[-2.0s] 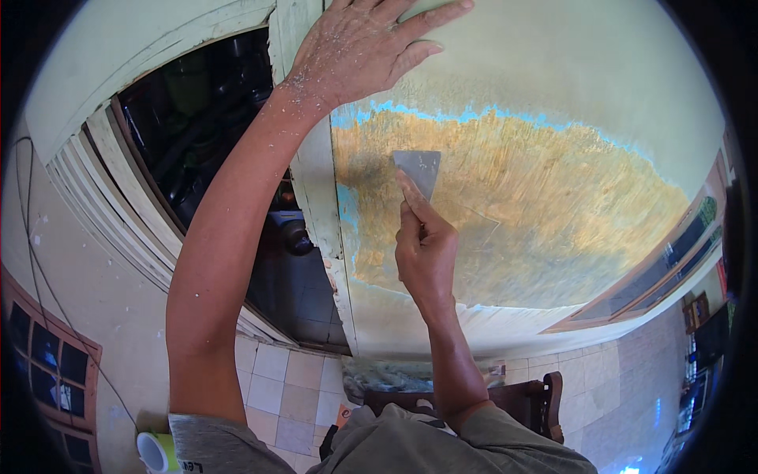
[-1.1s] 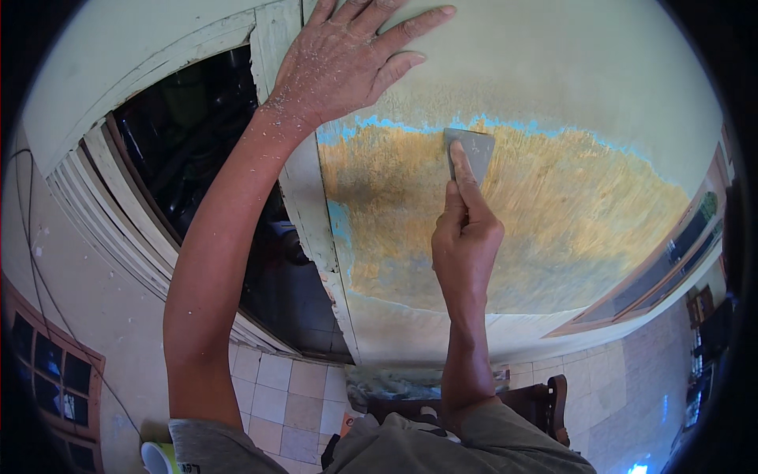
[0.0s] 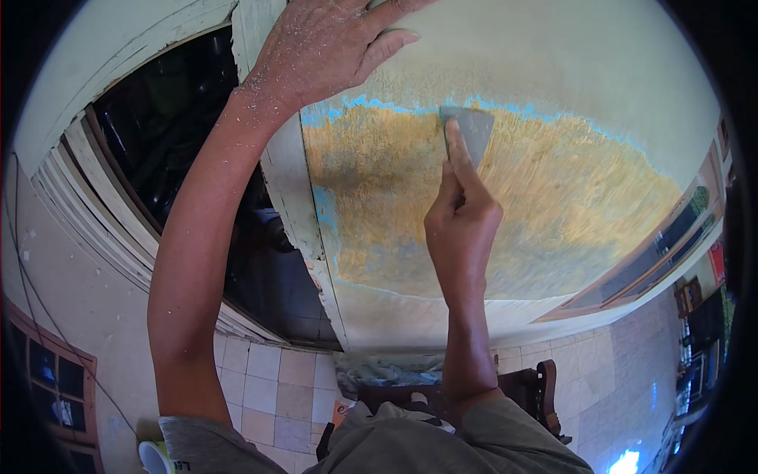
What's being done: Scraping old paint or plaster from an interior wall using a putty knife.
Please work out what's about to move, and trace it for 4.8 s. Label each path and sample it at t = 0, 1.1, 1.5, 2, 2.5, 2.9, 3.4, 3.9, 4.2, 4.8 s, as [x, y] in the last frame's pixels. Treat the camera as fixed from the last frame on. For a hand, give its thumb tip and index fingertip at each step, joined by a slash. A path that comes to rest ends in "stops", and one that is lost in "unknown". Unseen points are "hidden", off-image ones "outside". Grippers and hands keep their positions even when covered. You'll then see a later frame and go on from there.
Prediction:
putty knife with wooden handle: [468, 150] [496, 150] [502, 160] [488, 158] [454, 157] [459, 179] [487, 170] [503, 187] [512, 174] [497, 174]
left hand: [406, 38]/outside [403, 138]/[416, 62] [397, 192]/[383, 109] [400, 199]/[394, 132] [417, 228]/[416, 202] [438, 217]/[442, 198] [477, 183]/[491, 211] [493, 195]/[502, 227] [501, 187]/[506, 224] [483, 186]/[490, 227]
right hand: [448, 177]/[453, 130] [474, 171]/[482, 128] [485, 173]/[493, 133] [472, 177]/[479, 130] [443, 182]/[445, 140] [454, 197]/[455, 156] [552, 202]/[597, 196] [553, 205]/[593, 196] unknown

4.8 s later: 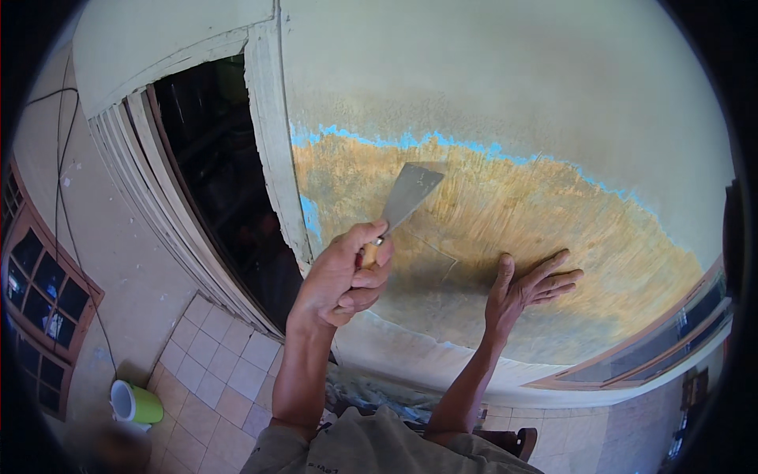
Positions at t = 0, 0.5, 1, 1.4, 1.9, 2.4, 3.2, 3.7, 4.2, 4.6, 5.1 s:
putty knife with wooden handle: [399, 209] [402, 206] [399, 187] [399, 190] [396, 212] [401, 181] [392, 210] [402, 195] [401, 181] [399, 188] [396, 196]
left hand: [381, 218]/[379, 260] [386, 211]/[389, 251] [381, 203]/[384, 243] [382, 204]/[383, 243] [381, 214]/[382, 252] [381, 198]/[378, 240] [377, 217]/[373, 258] [384, 201]/[387, 242] [378, 199]/[382, 238] [378, 201]/[381, 241] [372, 201]/[374, 243]

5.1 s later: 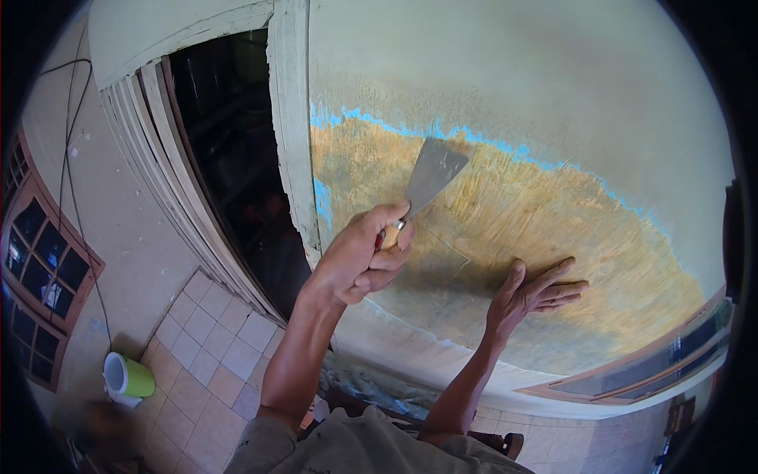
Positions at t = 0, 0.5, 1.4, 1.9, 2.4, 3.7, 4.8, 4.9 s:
putty knife with wooden handle: [423, 191] [420, 175] [412, 195] [420, 160] [416, 197] [406, 157] [432, 163] [430, 186]
left hand: [396, 194]/[394, 239] [397, 187]/[394, 232] [390, 197]/[386, 241] [397, 174]/[396, 221] [393, 202]/[391, 247] [383, 170]/[378, 216] [407, 177]/[403, 224] [406, 194]/[401, 239]

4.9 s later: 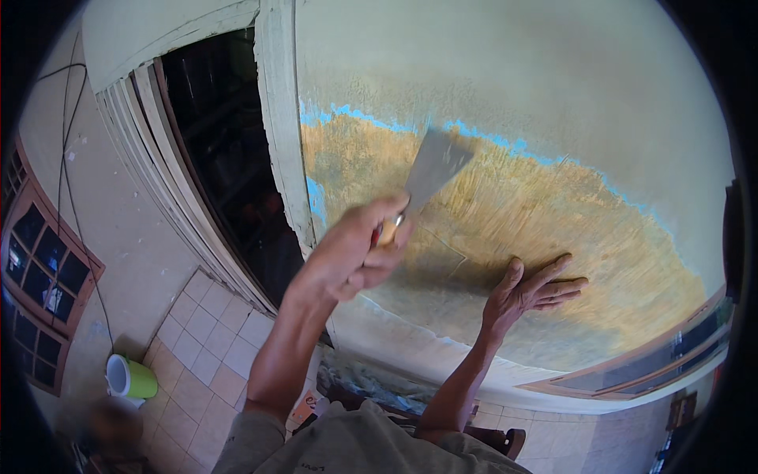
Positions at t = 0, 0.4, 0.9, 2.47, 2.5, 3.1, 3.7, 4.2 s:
putty knife with wooden handle: [423, 184] [422, 196] [423, 193] [425, 166] [424, 169] [412, 194] [426, 190] [424, 200]

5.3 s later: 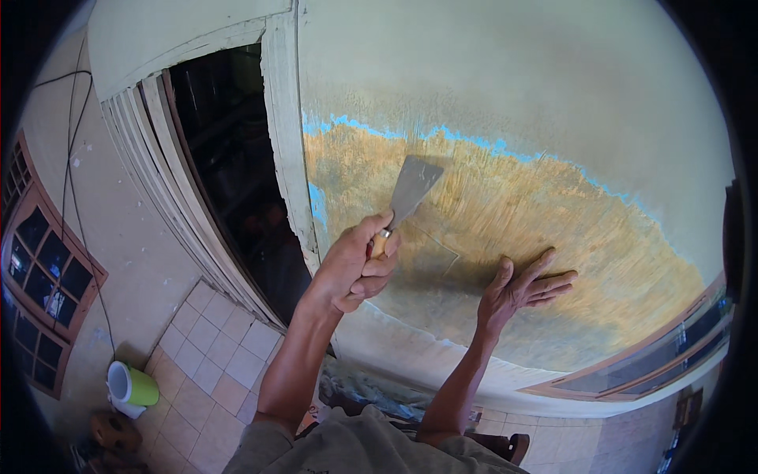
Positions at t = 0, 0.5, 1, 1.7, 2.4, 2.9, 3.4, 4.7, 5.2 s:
putty knife with wooden handle: [405, 201] [389, 192] [390, 192] [390, 167] [382, 163] [380, 187] [378, 195] [378, 163] [383, 194]
left hand: [386, 203]/[387, 244] [369, 200]/[364, 241] [369, 195]/[367, 237] [368, 174]/[364, 218] [361, 177]/[359, 219] [358, 188]/[357, 229] [357, 197]/[354, 236] [357, 175]/[354, 217] [363, 196]/[363, 236]

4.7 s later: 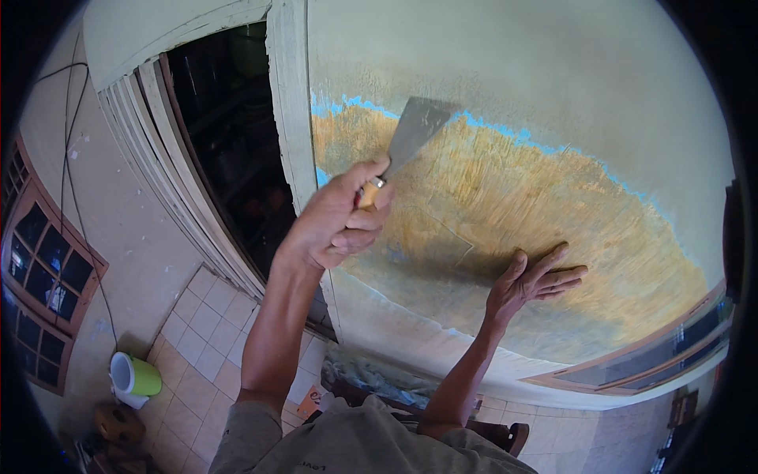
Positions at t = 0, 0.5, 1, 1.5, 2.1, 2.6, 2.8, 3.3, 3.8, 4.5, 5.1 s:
putty knife with wooden handle: [403, 149] [406, 183] [416, 184] [432, 148] [438, 189] [478, 191] [484, 219] [507, 210] [514, 233] [514, 230] [521, 227]
left hand: [378, 162]/[376, 207] [385, 185]/[384, 228] [396, 183]/[394, 227] [410, 160]/[412, 208] [426, 184]/[430, 227] [453, 201]/[470, 217] [459, 229]/[458, 260] [429, 151]/[437, 93] unknown

